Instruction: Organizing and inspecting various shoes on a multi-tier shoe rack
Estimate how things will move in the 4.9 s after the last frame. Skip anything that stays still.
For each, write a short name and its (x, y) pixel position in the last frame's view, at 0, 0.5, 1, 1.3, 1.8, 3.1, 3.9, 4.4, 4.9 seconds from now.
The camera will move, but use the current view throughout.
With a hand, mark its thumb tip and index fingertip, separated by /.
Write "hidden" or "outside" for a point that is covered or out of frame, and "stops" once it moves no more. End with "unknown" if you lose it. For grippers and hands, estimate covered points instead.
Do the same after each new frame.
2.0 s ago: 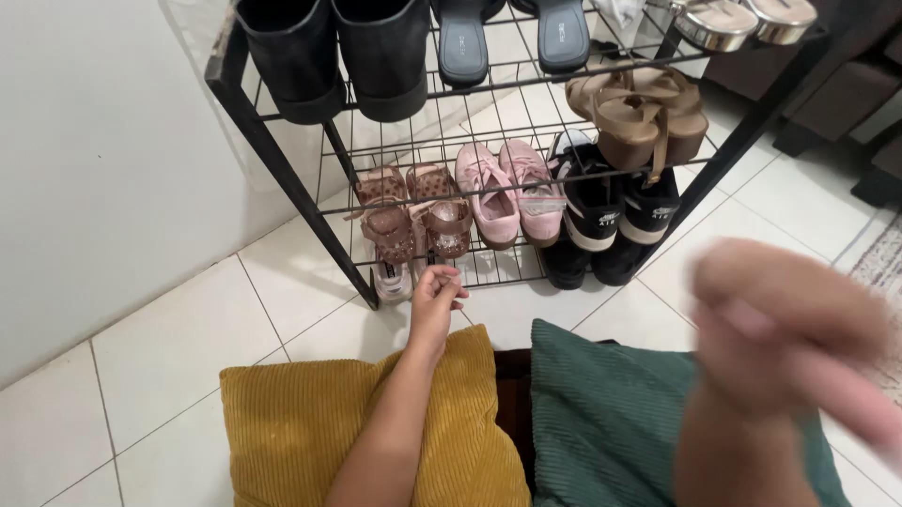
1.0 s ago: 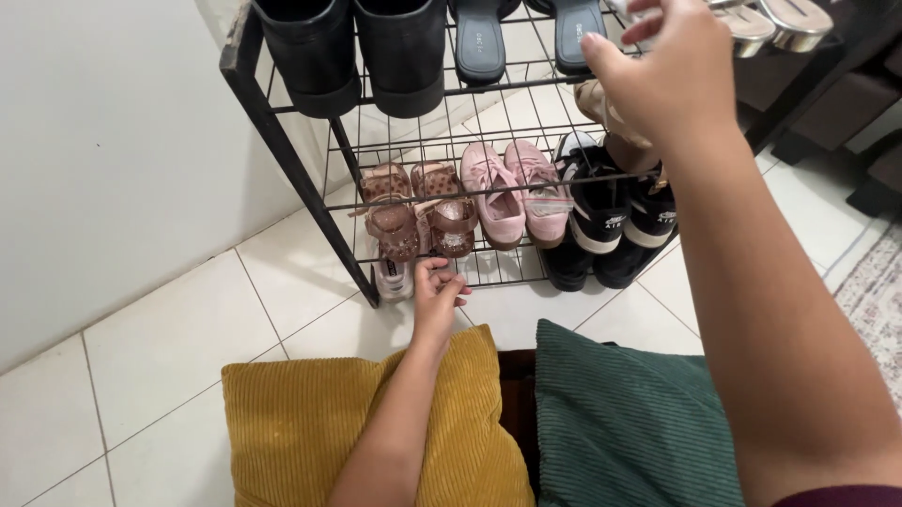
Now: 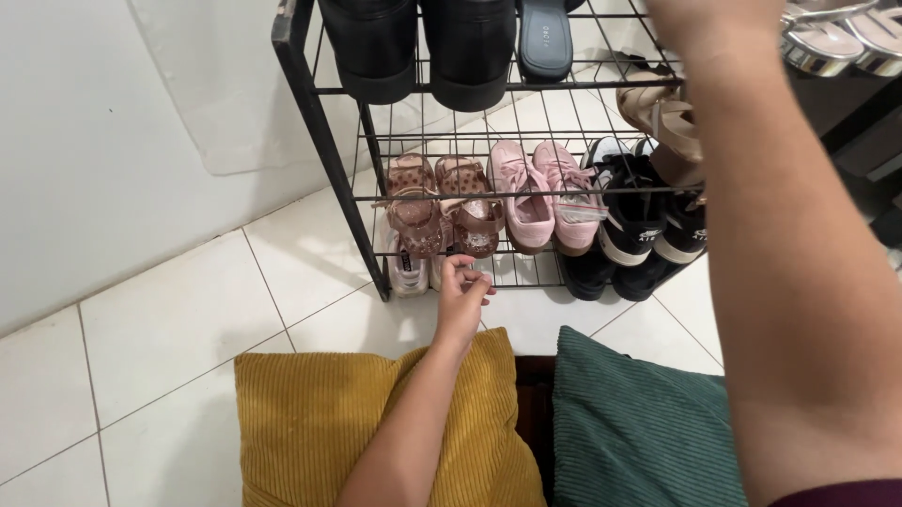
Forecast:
black heeled sandal: (650, 84) (664, 163) (560, 263) (552, 265) (552, 259) (638, 133) (613, 108) (602, 121) (601, 123)
left hand: (486, 280)/(471, 261) (490, 284)/(485, 273) (512, 290)/(514, 278) (512, 290)/(517, 282) (517, 294)/(519, 281) (501, 285)/(504, 274) (475, 273)/(493, 271) stops

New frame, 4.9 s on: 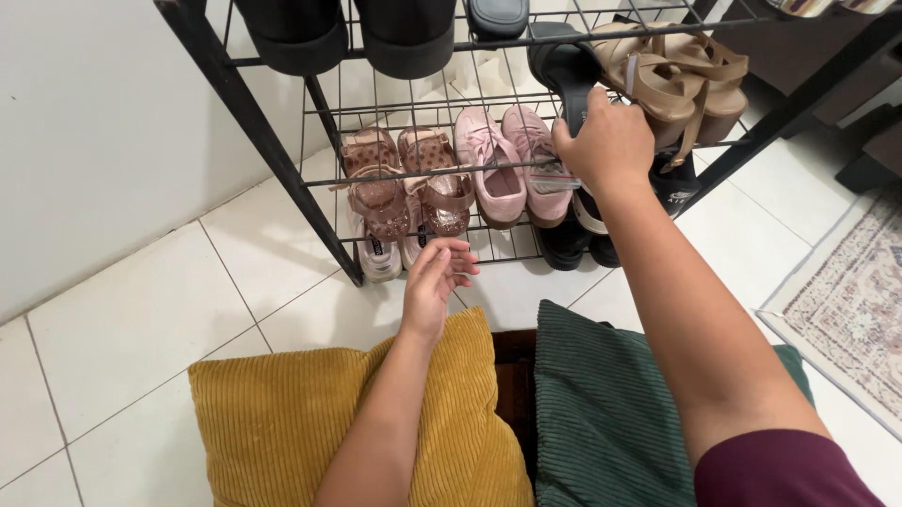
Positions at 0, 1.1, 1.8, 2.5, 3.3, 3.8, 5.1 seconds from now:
black heeled sandal: (498, 14) hidden (659, 88) (503, 208) (453, 221) (443, 225) (435, 231)
left hand: (446, 251)/(465, 248) (427, 244)/(435, 233) (436, 248)/(442, 239) (506, 276)/(491, 240) (489, 273)/(480, 240) (479, 275)/(481, 242) (482, 278)/(475, 239)

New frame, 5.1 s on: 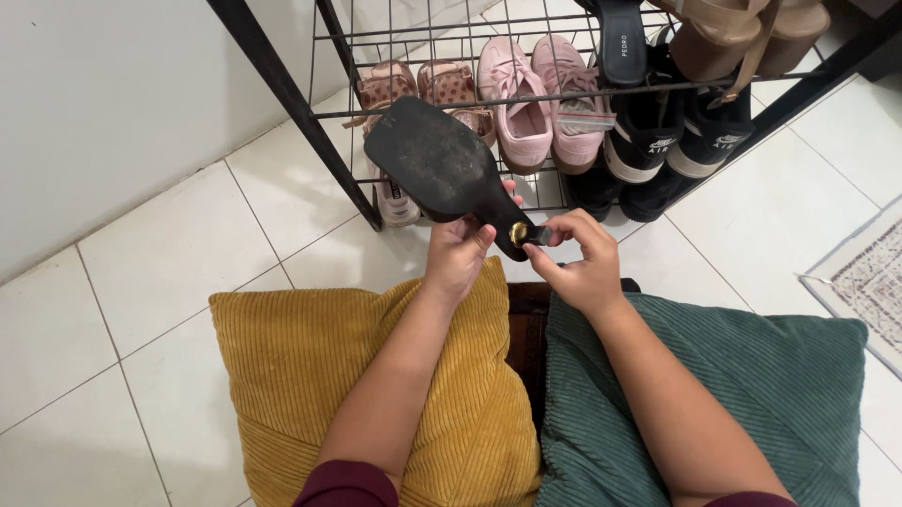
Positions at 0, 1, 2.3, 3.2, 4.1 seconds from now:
black heeled sandal: (451, 175) (479, 156) (571, 43) (567, 37) (553, 50)
left hand: (497, 225)/(493, 183) (506, 222)/(501, 197) (546, 22)/(537, 14) (560, 1)/outside (549, 9)/(518, 14)
right hand: (527, 242)/(542, 231) (560, 233)/(562, 196) (605, 212)/(598, 204) (590, 215)/(587, 210) (580, 219)/(578, 214)

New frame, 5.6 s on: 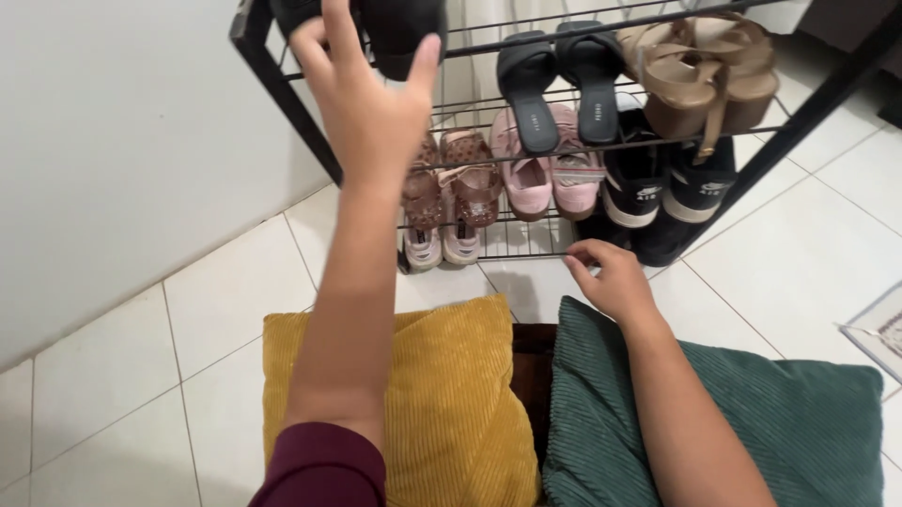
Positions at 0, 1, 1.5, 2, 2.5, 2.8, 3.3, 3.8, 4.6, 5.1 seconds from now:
black leather loafer with buckle: (403, 28) (560, 140) (574, 227) (578, 240) (577, 243) (578, 245) (584, 240) (557, 250) (518, 255) (507, 253)
left hand: (429, 47)/outside (470, 270)/(399, 225) (487, 300)/(443, 261) (496, 293)/(453, 220) (499, 295)/(449, 230) (501, 297)/(450, 238) (498, 287)/(464, 229) (490, 266)/(494, 242) (484, 256)/(491, 246) (489, 255)/(492, 246)
right hand: (569, 260)/(568, 253) (605, 262)/(610, 225) (658, 281)/(639, 203) (626, 284)/(638, 221) (624, 289)/(635, 217) (626, 290)/(637, 215) (624, 296)/(639, 216) (569, 303)/(586, 243) (540, 307)/(567, 229) (544, 291)/(546, 230)

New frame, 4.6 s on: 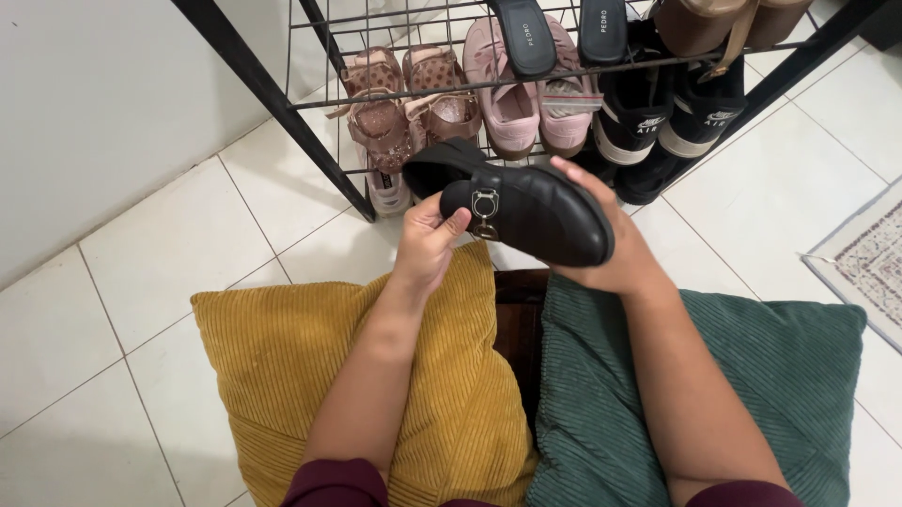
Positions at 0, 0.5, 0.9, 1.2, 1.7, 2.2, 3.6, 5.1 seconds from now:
left hand: (469, 206)/(476, 195) (473, 204)/(476, 194) (492, 218)/(496, 206) (501, 222)/(508, 210) (508, 231)/(516, 199) (515, 234)/(525, 207) (478, 255)/(448, 162) (502, 260)/(473, 195)
right hand: (537, 265)/(572, 174) (535, 243)/(542, 174) (530, 240)/(542, 164) (528, 232)/(539, 167) (530, 215)/(554, 167) (521, 227)/(542, 170) (524, 237)/(556, 178) (528, 243)/(555, 172)

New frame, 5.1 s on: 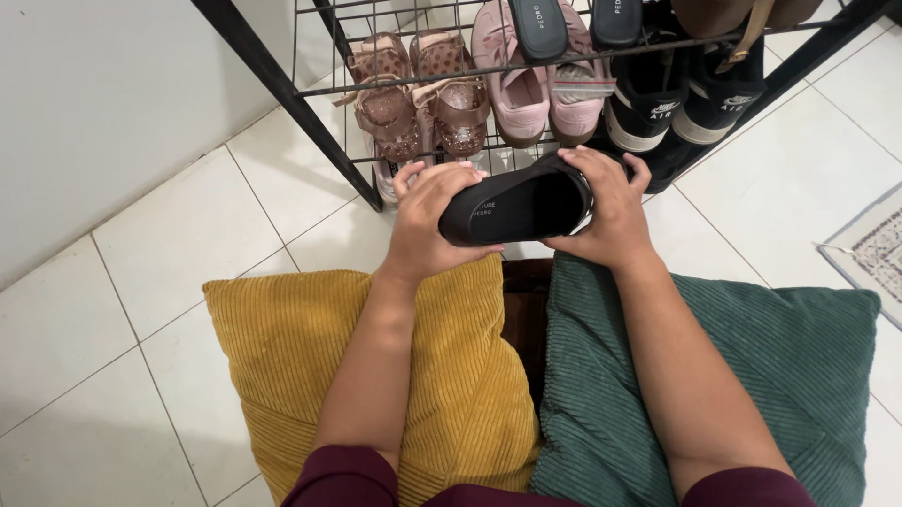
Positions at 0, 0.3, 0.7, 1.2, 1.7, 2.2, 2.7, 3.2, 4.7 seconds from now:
black leather loafer with buckle: (524, 203) (517, 197) (511, 174) (519, 175) (517, 174) (520, 172) (521, 173) (526, 170) (524, 178)
left hand: (511, 248)/(482, 182) (504, 243)/(472, 180) (466, 222)/(417, 156) (458, 204)/(420, 161) (453, 190)/(426, 164) (453, 187)/(430, 163) (455, 186)/(434, 162) (429, 167)/(439, 162) (458, 197)/(441, 169)
right hand: (536, 231)/(565, 159) (537, 232)/(567, 148) (585, 200)/(624, 120) (596, 200)/(632, 131) (608, 195)/(627, 132) (610, 188)/(630, 129) (611, 187)/(630, 130) (631, 150)/(624, 160) (621, 182)/(626, 139)

